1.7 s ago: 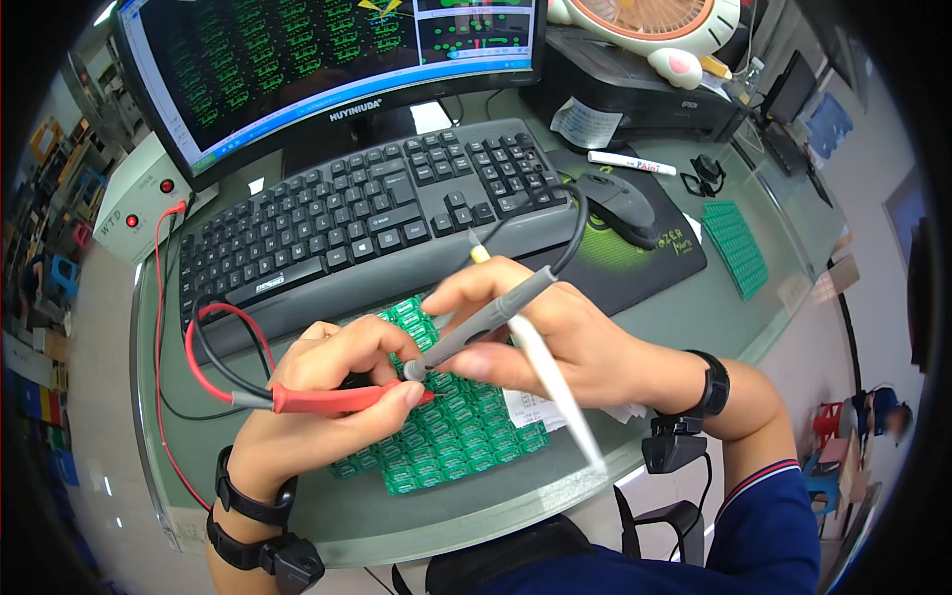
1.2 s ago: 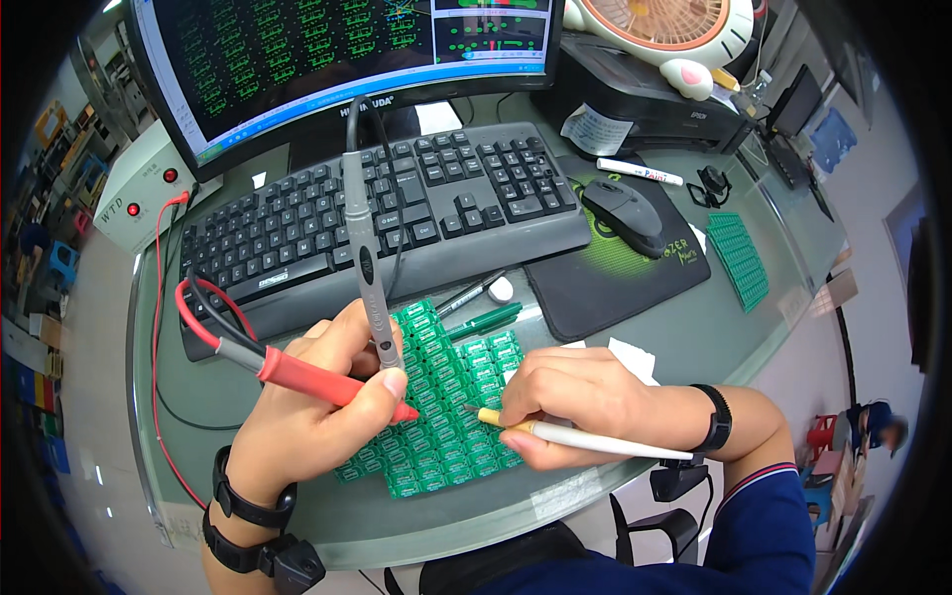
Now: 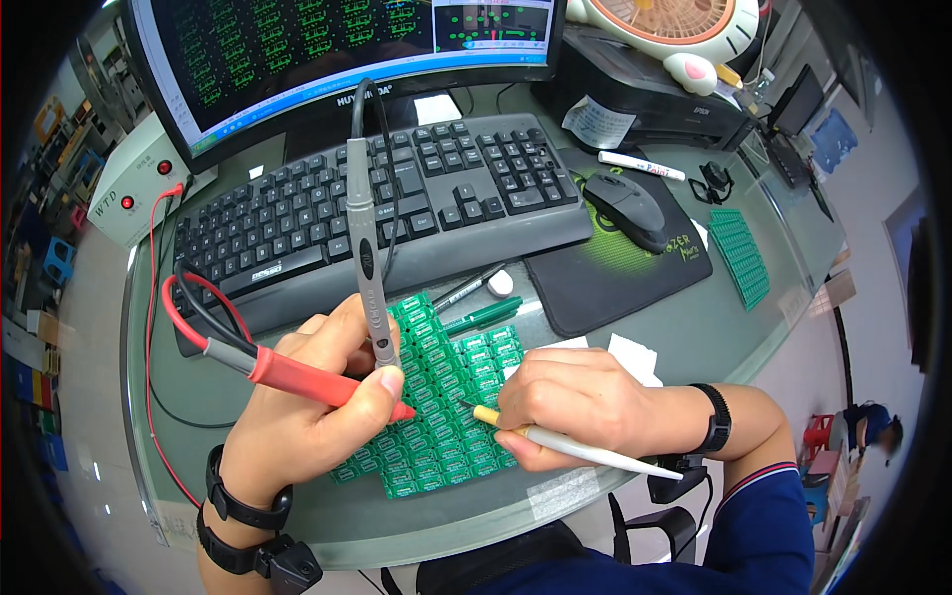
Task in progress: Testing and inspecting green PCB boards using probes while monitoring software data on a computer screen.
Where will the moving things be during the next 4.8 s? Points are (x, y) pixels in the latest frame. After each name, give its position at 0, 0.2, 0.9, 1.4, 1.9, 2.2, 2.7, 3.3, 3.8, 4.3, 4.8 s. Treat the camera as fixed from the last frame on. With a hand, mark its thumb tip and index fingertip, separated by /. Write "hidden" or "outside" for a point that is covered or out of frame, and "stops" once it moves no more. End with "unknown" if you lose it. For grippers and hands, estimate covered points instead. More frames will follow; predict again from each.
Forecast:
red test probe: (312, 381) (312, 381) (318, 383) (324, 380) (326, 391) (331, 395) (340, 400) (343, 403) (345, 406) (356, 401) (366, 391)
gray test probe: (367, 257) (366, 257) (373, 246) (586, 315) (583, 326) (583, 329) (584, 333) (587, 333) (586, 336) (535, 206) (502, 226)
white craft knife with yellow collar: (568, 446) (568, 448) (478, 343) (590, 339) (583, 341) (581, 343) (580, 347) (580, 346) (579, 347) (587, 255) (564, 252)
green PCB panel: (416, 376) (417, 377) (424, 397) (424, 370) stops
left hand: (390, 373)/(385, 353) (393, 373)/(387, 353) (389, 379)/(396, 332) (412, 366)/(392, 372) (396, 382)/(383, 373) (409, 385)/(386, 369) (415, 390)/(386, 371) (416, 394)/(384, 370) (425, 400)/(395, 378) (428, 396)/(400, 377) (432, 393)/(407, 377)
right hand: (499, 429)/(516, 419) (499, 430)/(514, 420) (377, 361)/(374, 304) (509, 356)/(537, 332) (508, 363)/(533, 337) (506, 368)/(533, 338) (502, 371)/(533, 343) (503, 368)/(534, 343) (503, 372)/(534, 348) (530, 244)/(552, 226) (510, 239)/(530, 223)

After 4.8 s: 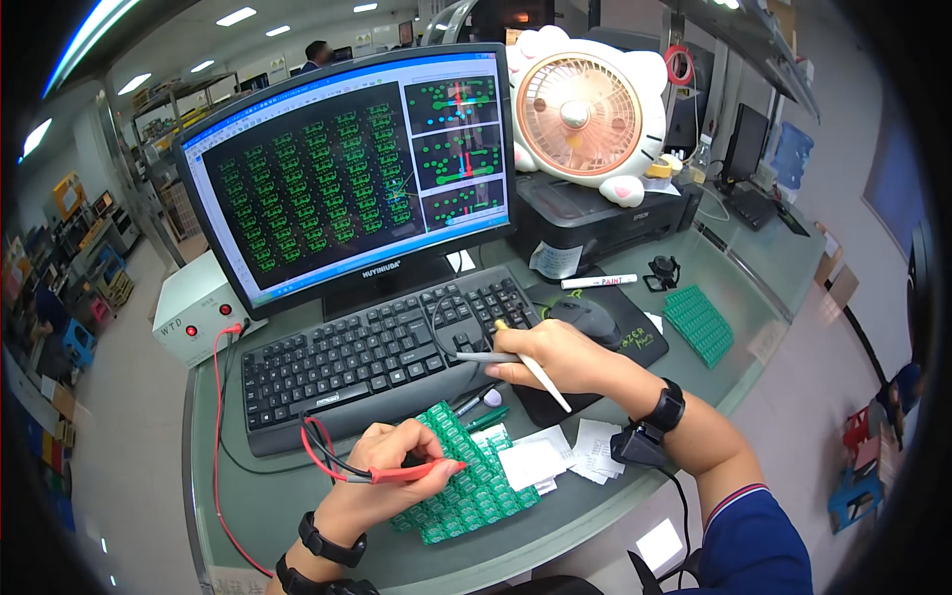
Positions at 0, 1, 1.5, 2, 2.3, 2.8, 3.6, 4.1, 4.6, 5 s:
red test probe: (406, 473) (408, 471) (406, 472) (394, 479) (392, 483) (395, 482) (397, 488) stops
gray test probe: (488, 357) (497, 321) (530, 348) (541, 401) (538, 412) (542, 410) stops
white craft knife with yellow collar: (534, 367) (531, 353) (560, 360) (554, 410) stops
right hand: (494, 365)/(508, 352) (494, 343)/(514, 339) (509, 363)/(524, 367) (503, 430)/(521, 417) (504, 440)/(523, 424) stops

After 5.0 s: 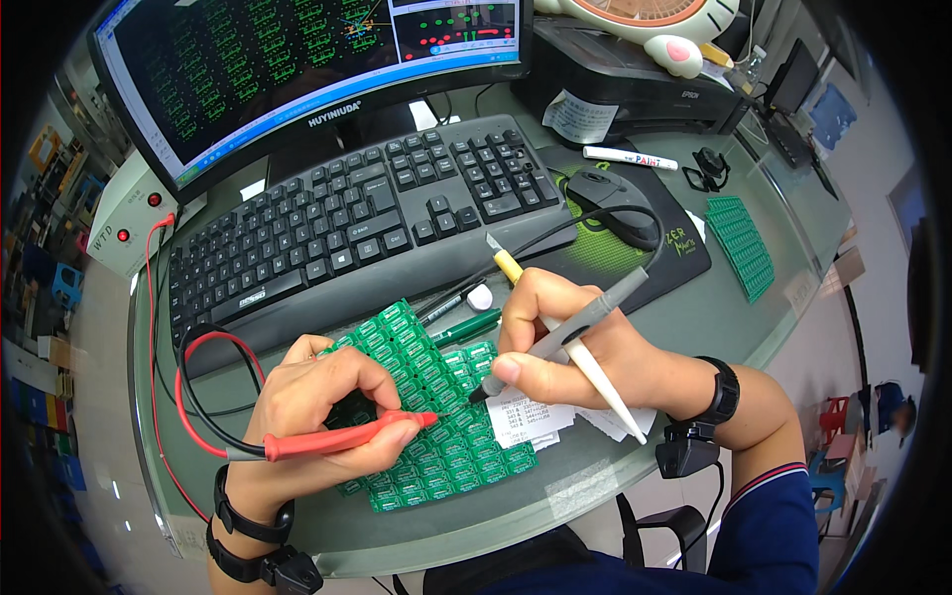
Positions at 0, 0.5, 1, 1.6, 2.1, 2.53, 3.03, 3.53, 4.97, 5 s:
red test probe: (333, 439) (333, 439) (333, 440) (332, 437) (333, 432) (336, 435) (338, 441) (338, 440) (314, 446) (314, 446)
gray test probe: (562, 333) (562, 337) (563, 345) (562, 335) (562, 335) (562, 336) (564, 337) (564, 337) (287, 373) (287, 373)
white craft knife with yellow collar: (570, 342) (568, 346) (567, 351) (570, 346) (568, 347) (567, 348) (568, 349) (568, 348) (593, 462) (592, 464)
left hand: (408, 428)/(382, 413) (406, 427)/(381, 413) (409, 428)/(380, 413) (411, 428)/(378, 408) (413, 426)/(383, 403) (416, 426)/(385, 407) (415, 429)/(383, 410) (420, 426)/(393, 394) (395, 424)/(405, 435) (395, 424)/(405, 435)
right hand: (493, 379)/(525, 351) (493, 383)/(525, 355) (491, 394)/(525, 362) (493, 382)/(522, 354) (491, 384)/(523, 357) (491, 388)/(523, 360) (491, 388)/(523, 360) (490, 387)/(520, 358) (518, 449)/(523, 438) (517, 449)/(522, 438)

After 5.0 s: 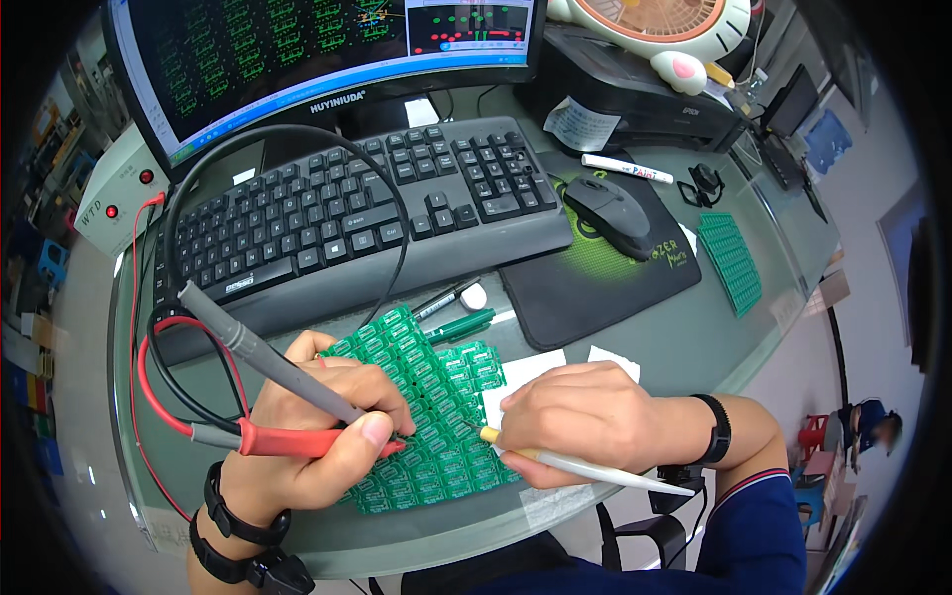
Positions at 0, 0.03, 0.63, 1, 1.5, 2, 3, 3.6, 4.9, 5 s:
red test probe: (299, 442) (299, 442) (299, 443) (299, 444) (299, 443) (298, 443) (312, 419) (326, 408) stops
gray test probe: (274, 363) (274, 363) (274, 364) (274, 362) (275, 363) (276, 362) (307, 347) (321, 341) (569, 341) (573, 349)
white craft knife with yellow collar: (583, 467) (582, 469) (576, 474) (574, 476) (577, 475) (574, 475) (576, 252) (539, 262) (582, 362) (578, 370)
left hand: (385, 422)/(393, 434) (385, 422)/(393, 434) (386, 425)/(389, 435) (388, 426)/(383, 436) (387, 428)/(381, 435) (385, 428)/(388, 438) (381, 413)/(394, 429) (382, 402)/(397, 425) (402, 404)/(386, 422) (413, 410)/(391, 423)
right hand: (507, 452)/(513, 440) (506, 452)/(513, 441) (498, 453)/(511, 441) (505, 455)/(524, 445) (502, 453)/(511, 443) (508, 453)/(526, 444) (522, 214)/(511, 202) (491, 237)/(503, 229) (503, 401)/(522, 372) (503, 411)/(523, 376)

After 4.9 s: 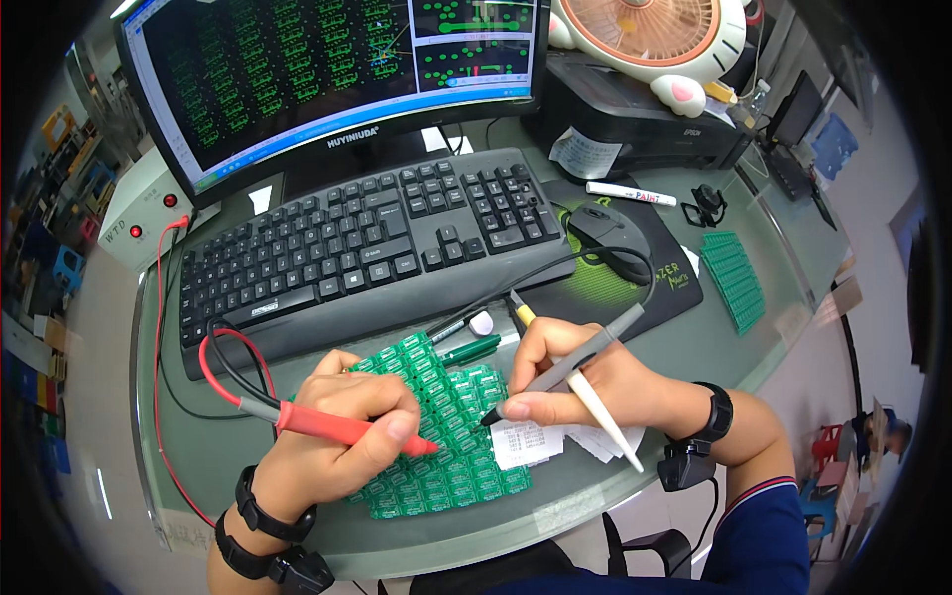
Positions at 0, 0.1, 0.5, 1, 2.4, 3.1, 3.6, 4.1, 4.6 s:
red test probe: (336, 427) (342, 424) (345, 425) (344, 443) (349, 447) stops
gray test probe: (567, 364) (571, 372) (576, 382) (577, 396) (579, 402) (581, 412) stops
white craft knife with yellow collar: (579, 384) (575, 391) (577, 397) (577, 405) (576, 409) stops
left hand: (414, 419)/(400, 436) (423, 425)/(404, 437) (425, 428)/(405, 420) (417, 440)/(389, 426) (423, 442)/(396, 425) (430, 445)/(399, 435) (421, 444)/(395, 427) (422, 441)/(398, 425) (433, 445)/(400, 428)
right hand: (505, 418)/(524, 392) (505, 427)/(525, 396) (504, 434)/(525, 404) (507, 448)/(521, 414) (505, 442)/(527, 416) (502, 453)/(520, 425) (503, 440)/(527, 421) (503, 443)/(526, 423) (502, 453)/(524, 425)

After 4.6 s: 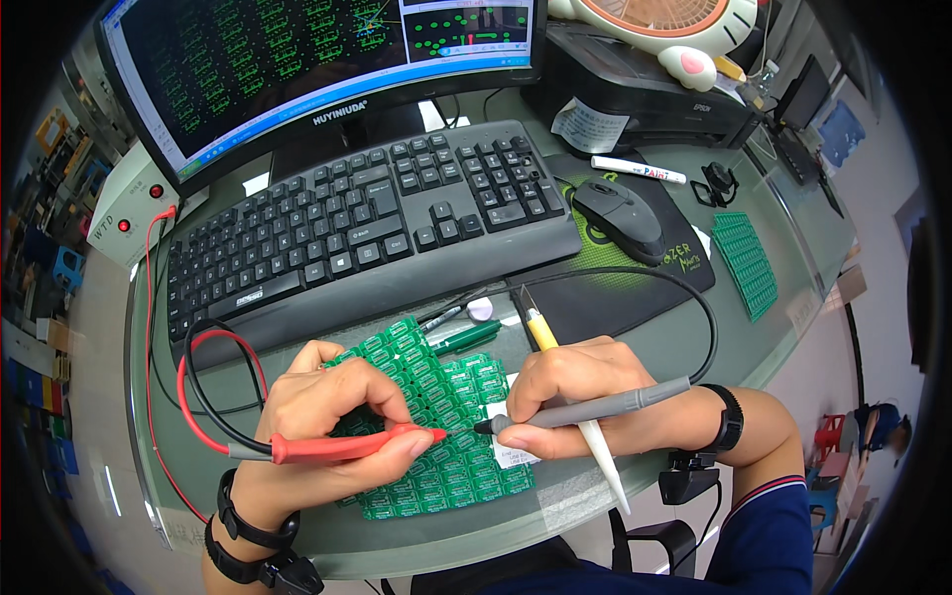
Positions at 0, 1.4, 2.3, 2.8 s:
red test probe: (339, 448) (356, 421) (354, 409) (329, 377)
gray test probe: (589, 408) (476, 211) (356, 291) (313, 335)
white craft knife with yellow collar: (583, 411) (536, 263) (435, 354) (549, 240)
green PCB panel: (412, 400) (412, 406) (396, 426) (394, 412)
left hand: (427, 442)/(392, 425) (427, 424)/(395, 407) (424, 414)/(417, 379) (384, 371)/(393, 384)
right hand: (502, 452)/(526, 422) (492, 242)/(506, 223) (356, 370)/(390, 322) (499, 216)/(506, 205)

